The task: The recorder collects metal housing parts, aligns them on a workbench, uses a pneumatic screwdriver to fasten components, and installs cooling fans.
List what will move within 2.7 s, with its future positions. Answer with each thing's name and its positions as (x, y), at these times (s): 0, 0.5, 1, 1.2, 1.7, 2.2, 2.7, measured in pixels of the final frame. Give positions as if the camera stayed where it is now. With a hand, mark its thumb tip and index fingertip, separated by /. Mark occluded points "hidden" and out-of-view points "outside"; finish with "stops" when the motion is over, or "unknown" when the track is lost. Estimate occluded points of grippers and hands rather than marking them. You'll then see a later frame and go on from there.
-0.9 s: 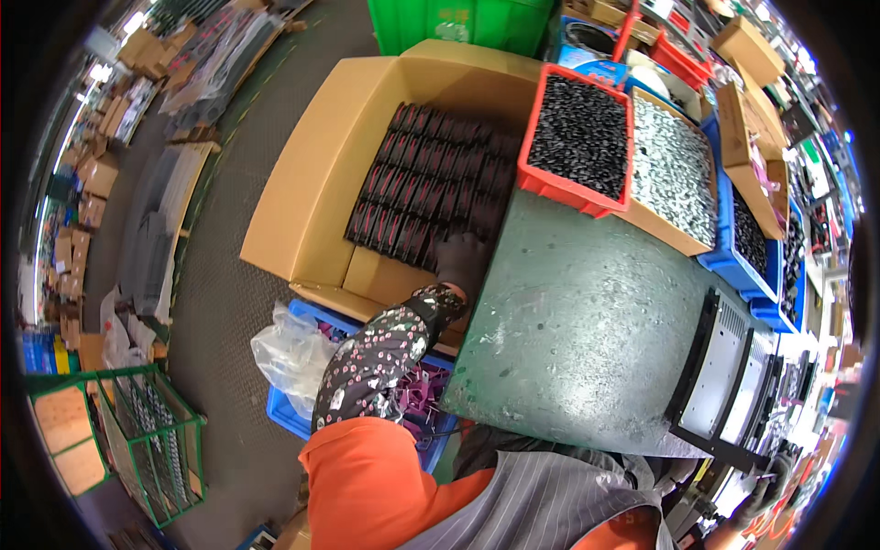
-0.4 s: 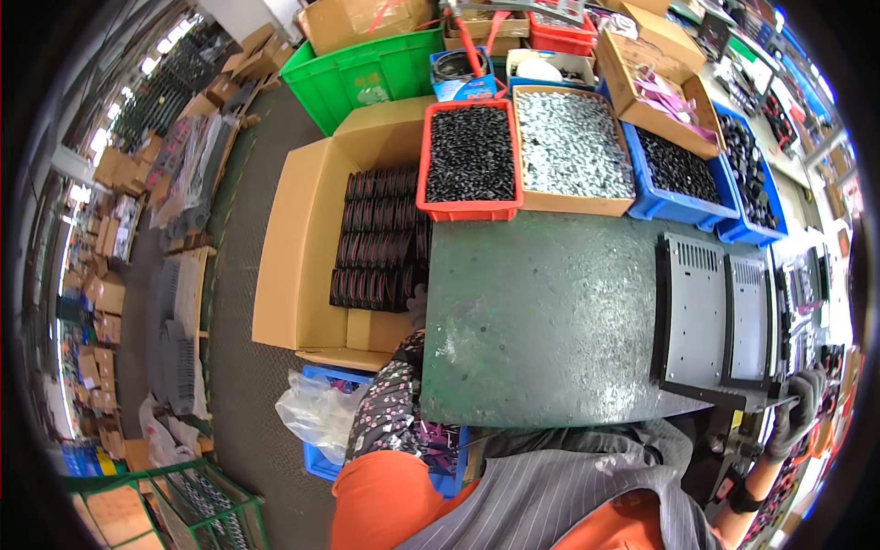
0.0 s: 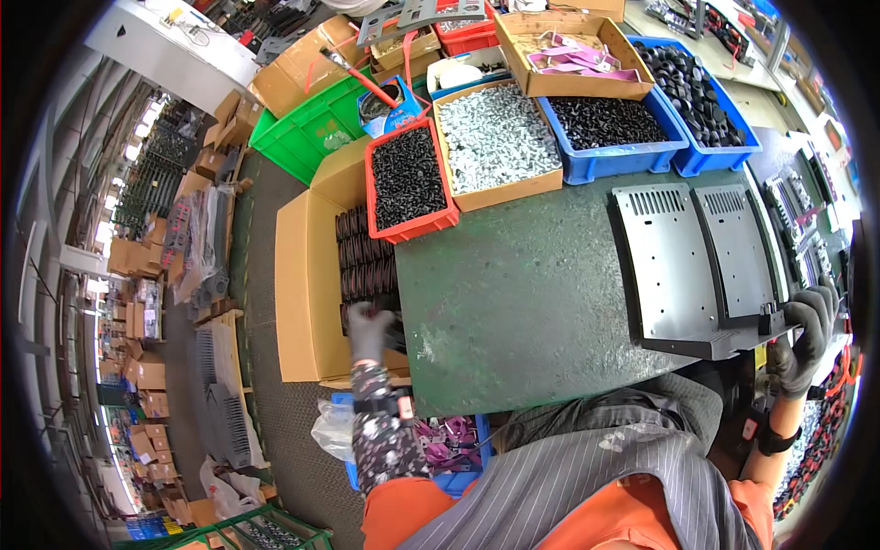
black cooling fan: (386, 327) (643, 232) (743, 222) stops
black cooling fan: hidden (639, 275) (673, 277) stops
pneumatic screwdriver with orange coiled hose: hidden hidden (785, 391) (780, 395) (770, 397) (778, 405) (762, 431)
handful of small black screws: hidden hidden hidden hidden hidden (573, 99) (577, 217)
left hand: (384, 312)/(370, 301) (626, 224)/(615, 194) (638, 154)/(626, 136) (616, 138)/(601, 126) (593, 128)/(593, 129) (579, 90)/(586, 95) (564, 222)/(584, 207)
right hand: (773, 331)/(796, 310) (785, 364)/(812, 317) (812, 388)/(802, 384) (789, 382)/(784, 387) (760, 409)/(759, 396) (769, 412)/(762, 400) (755, 469)/(758, 434)

